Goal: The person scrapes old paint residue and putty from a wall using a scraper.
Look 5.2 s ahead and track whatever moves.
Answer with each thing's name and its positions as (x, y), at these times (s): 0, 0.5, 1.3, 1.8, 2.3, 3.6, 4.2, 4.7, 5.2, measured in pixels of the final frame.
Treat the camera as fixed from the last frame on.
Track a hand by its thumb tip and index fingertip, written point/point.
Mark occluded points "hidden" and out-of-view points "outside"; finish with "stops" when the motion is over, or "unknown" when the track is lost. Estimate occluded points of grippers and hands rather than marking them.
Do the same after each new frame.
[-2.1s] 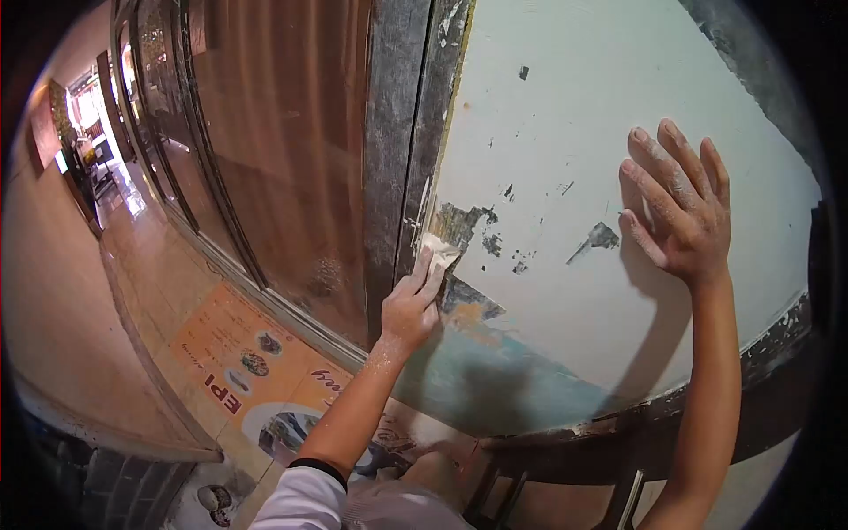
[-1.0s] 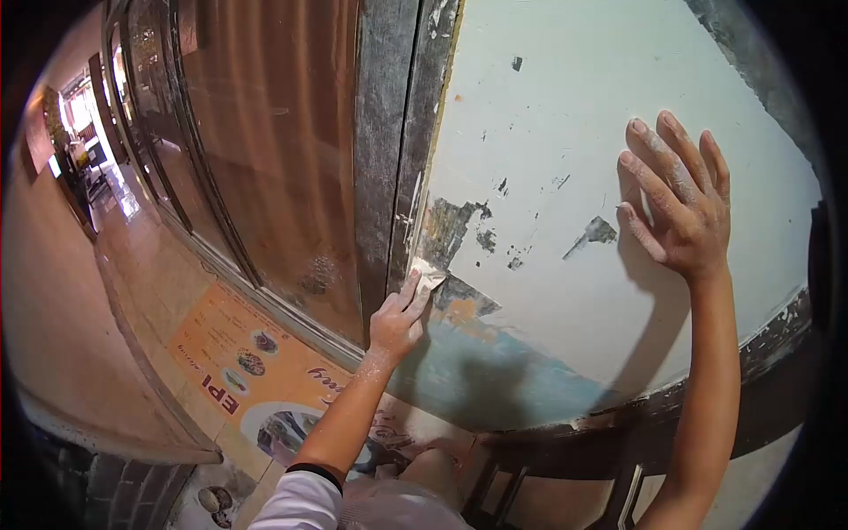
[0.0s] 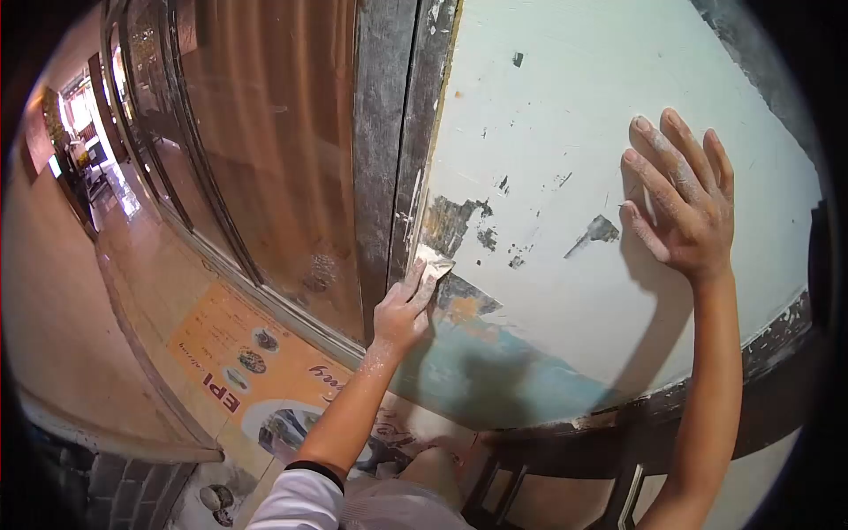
putty-covered scraper: (432, 265) (435, 261) (436, 254) (437, 252) (439, 247) (447, 225) (449, 216) (433, 238) (427, 280)
left hand: (414, 303)/(431, 274) (422, 299)/(437, 270) (421, 294)/(437, 263) (420, 293)/(437, 260) (421, 288)/(439, 254) (430, 272)/(448, 238) (431, 268)/(452, 233) (417, 287)/(434, 255) (417, 317)/(433, 292)

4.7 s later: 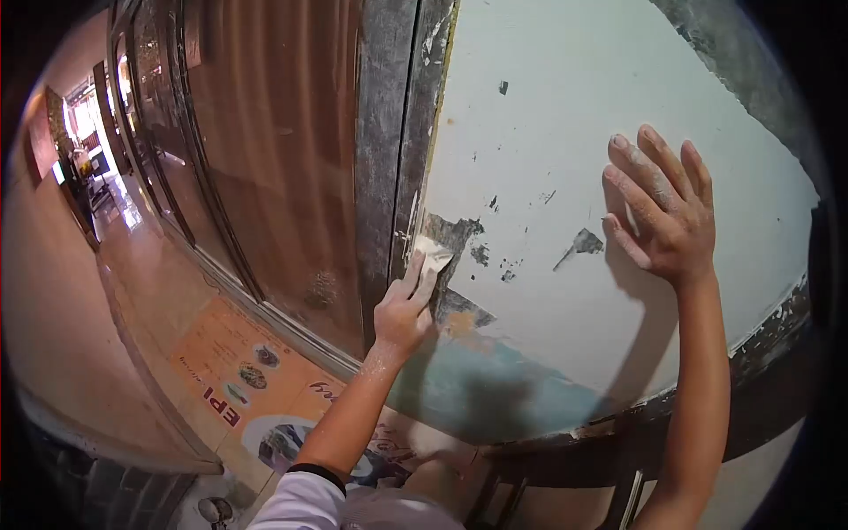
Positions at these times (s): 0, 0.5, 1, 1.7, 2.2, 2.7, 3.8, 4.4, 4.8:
putty-covered scraper: (431, 256) (425, 296) (430, 286) (432, 282) (441, 267) (439, 265) (455, 235) (441, 268) (447, 257)
left hand: (415, 302)/(431, 272) (416, 331)/(431, 307) (421, 322)/(436, 296) (422, 319)/(438, 292) (428, 308)/(443, 281) (428, 304)/(444, 275) (439, 284)/(458, 251) (428, 308)/(445, 280) (433, 301)/(452, 271)

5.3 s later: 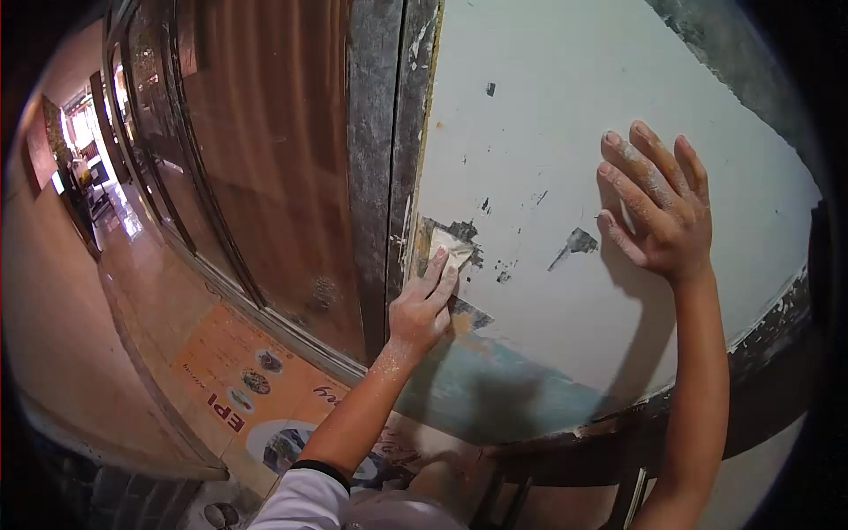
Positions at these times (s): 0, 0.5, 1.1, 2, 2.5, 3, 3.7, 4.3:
putty-covered scraper: (449, 250) (456, 241) (430, 294) (433, 284) (438, 269) (428, 291) (435, 287) (438, 279)
left hand: (435, 297)/(453, 264) (440, 293)/(459, 259) (421, 332)/(435, 306) (426, 322)/(439, 292) (427, 314)/(442, 285) (419, 331)/(432, 304) (426, 325)/(441, 298) (434, 317)/(447, 290)

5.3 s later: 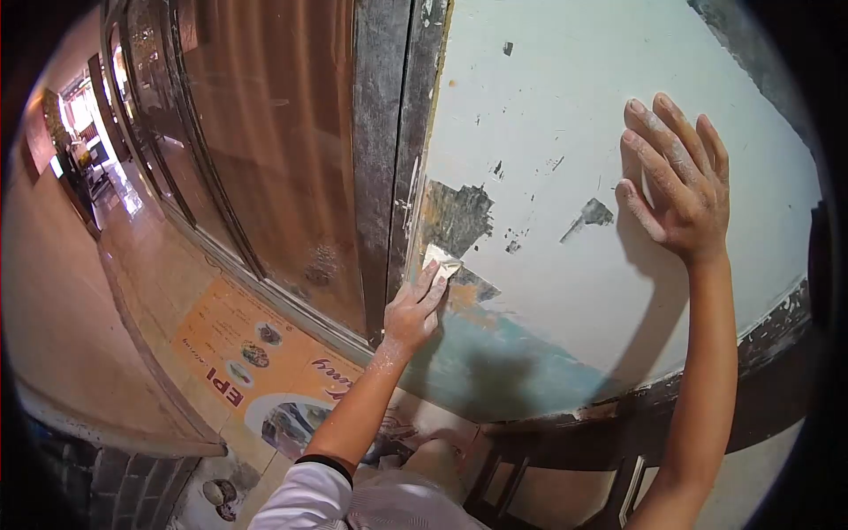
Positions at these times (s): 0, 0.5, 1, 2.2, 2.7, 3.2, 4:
putty-covered scraper: (440, 264) (446, 257) (449, 251) (438, 273) (447, 265) (458, 252) (468, 236)
left hand: (426, 305)/(443, 278) (435, 296)/(451, 270) (436, 293)/(454, 265) (427, 308)/(443, 284) (437, 301)/(451, 277) (445, 295)/(462, 268) (451, 280)/(472, 250)

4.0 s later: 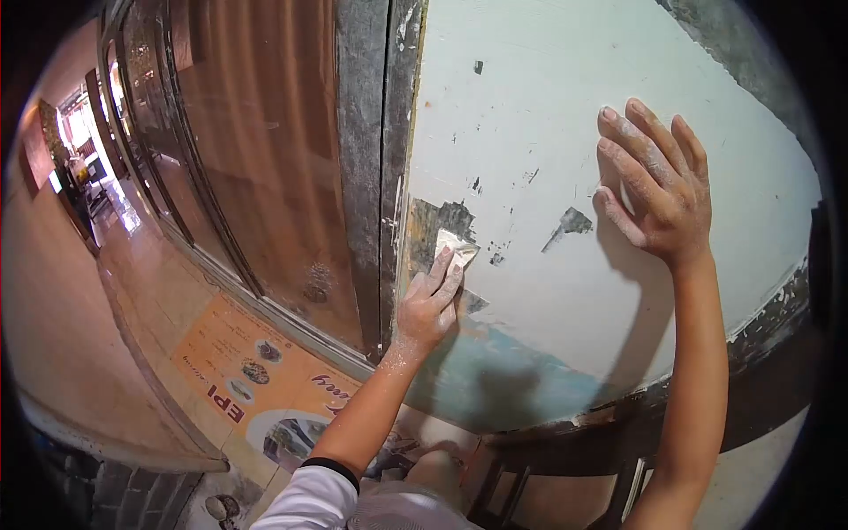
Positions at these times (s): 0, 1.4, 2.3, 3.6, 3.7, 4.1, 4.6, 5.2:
putty-covered scraper: (454, 250) (444, 271) (456, 252) (454, 257) (452, 260) (434, 285) (441, 281) (448, 270)
left hand: (440, 294)/(458, 264) (437, 307)/(449, 285) (443, 294)/(461, 266) (438, 303)/(456, 273) (438, 303)/(455, 275) (424, 323)/(437, 298) (431, 318)/(447, 294) (438, 309)/(452, 285)

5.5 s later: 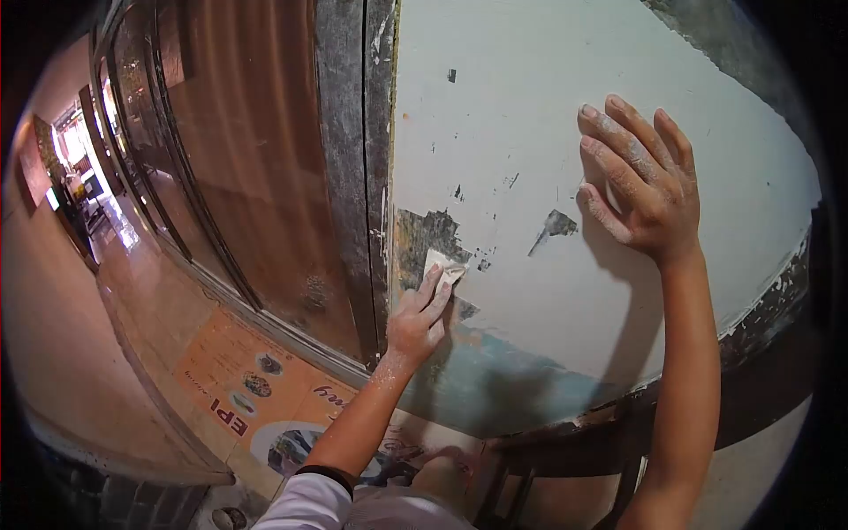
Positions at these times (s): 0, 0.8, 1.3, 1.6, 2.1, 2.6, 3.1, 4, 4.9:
putty-covered scraper: (443, 269) (434, 291) (433, 290) (438, 282) (442, 275) (449, 264) (437, 279) (438, 287) (444, 275)
left hand: (434, 309)/(448, 282) (424, 329)/(439, 304) (427, 326)/(441, 300) (430, 317)/(445, 291) (434, 314)/(449, 287) (441, 307)/(456, 278) (427, 321)/(444, 294) (432, 328)/(444, 299) (437, 318)/(449, 290)

